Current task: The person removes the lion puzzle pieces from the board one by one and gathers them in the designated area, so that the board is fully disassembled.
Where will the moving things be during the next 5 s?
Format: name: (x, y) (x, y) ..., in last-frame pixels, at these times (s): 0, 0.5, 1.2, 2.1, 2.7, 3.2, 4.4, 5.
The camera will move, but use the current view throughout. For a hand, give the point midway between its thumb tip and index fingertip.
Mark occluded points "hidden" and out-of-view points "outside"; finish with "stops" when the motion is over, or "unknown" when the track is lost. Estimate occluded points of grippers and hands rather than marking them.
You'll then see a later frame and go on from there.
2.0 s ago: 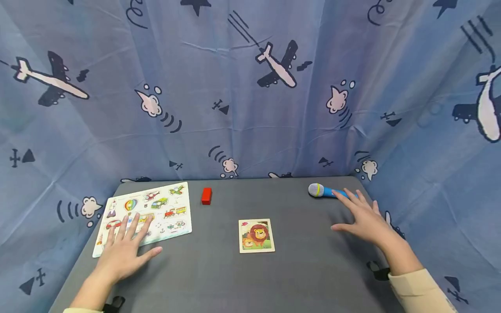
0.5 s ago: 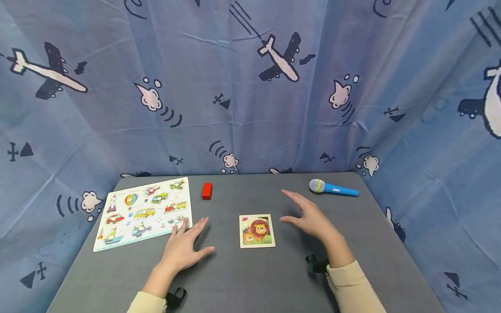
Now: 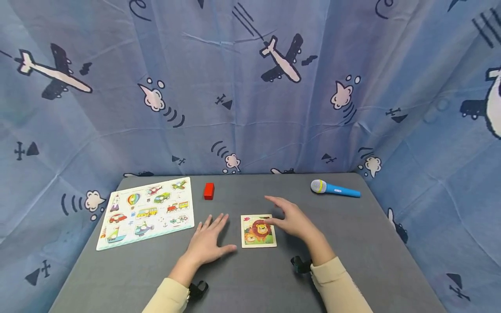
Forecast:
puzzle piece with pink-red spot: (248, 221) (248, 221) (248, 221) (248, 219) (252, 213) (272, 206) (296, 212) (297, 212)
left hand: (240, 230) (253, 229) stops
right hand: (272, 208) (259, 216) (255, 221) (254, 221) (258, 212) (280, 204) (306, 207) (297, 200)

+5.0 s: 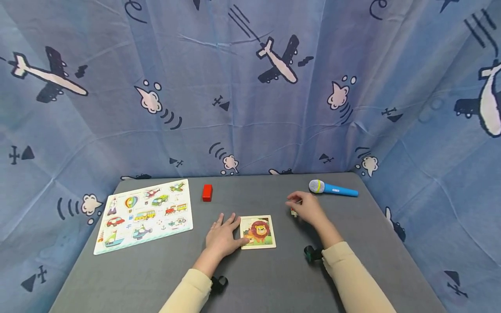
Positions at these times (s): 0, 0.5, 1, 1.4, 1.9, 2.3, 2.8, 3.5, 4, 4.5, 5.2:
cream puzzle piece with mane top: (258, 222) (258, 222) (258, 222) (258, 222) (256, 221) (258, 219) (259, 210) (289, 206) (306, 208) (310, 210) hidden
right hand: (296, 201) (278, 207) (265, 214) (259, 221) (259, 223) (261, 221) (265, 211) (298, 203) (315, 204) (319, 206) (306, 199)

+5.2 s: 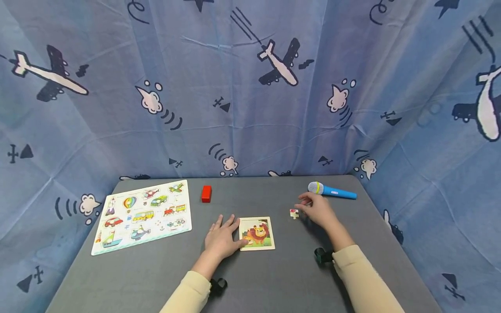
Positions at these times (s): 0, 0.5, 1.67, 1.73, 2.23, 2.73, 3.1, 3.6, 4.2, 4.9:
corner puzzle piece with mane edge: (265, 224) (265, 224) (265, 223) (265, 223) (266, 222) (267, 221) (280, 214) (316, 205) (325, 213) (325, 213)
right hand: (305, 201) (286, 207) (268, 227) (268, 227) (269, 222) (272, 220) (288, 208) (320, 200) (331, 208) (310, 190)

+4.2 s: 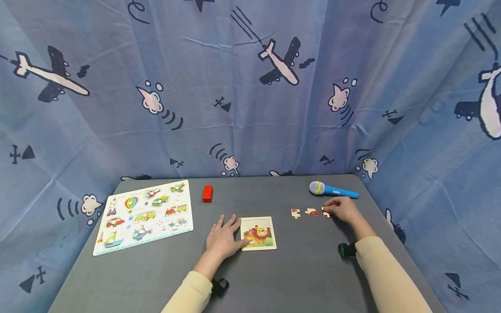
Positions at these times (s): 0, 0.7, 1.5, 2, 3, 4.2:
puzzle piece with green foliage: (249, 233) (249, 233) (249, 233) (249, 233) (251, 229) (298, 226)
right hand: (332, 208) (312, 189) (267, 215) (254, 232) (255, 227) (306, 222)

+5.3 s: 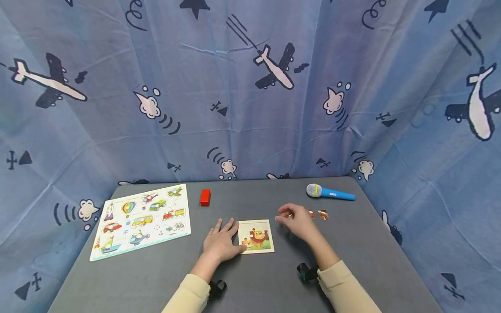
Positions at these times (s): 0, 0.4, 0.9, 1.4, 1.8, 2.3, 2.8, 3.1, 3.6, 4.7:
red-orange lion mane puzzle piece: (256, 237) (256, 237) (256, 237) (255, 233) (256, 232) (262, 228) (296, 226) (310, 228) (313, 228) hidden
right hand: (286, 215) (270, 223) (259, 231) (259, 232) (259, 233) (268, 225) (301, 220) (317, 222) (320, 224) (296, 223)

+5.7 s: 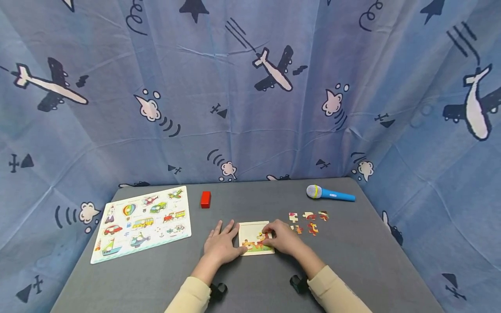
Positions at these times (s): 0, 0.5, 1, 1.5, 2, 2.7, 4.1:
puzzle piece with lion cheek: (265, 237) (265, 236) (265, 235) (298, 231) (321, 229) (328, 228) (328, 228)
right hand: (271, 238) (271, 235) (275, 230) (308, 226) (334, 225) (341, 219) (290, 217)

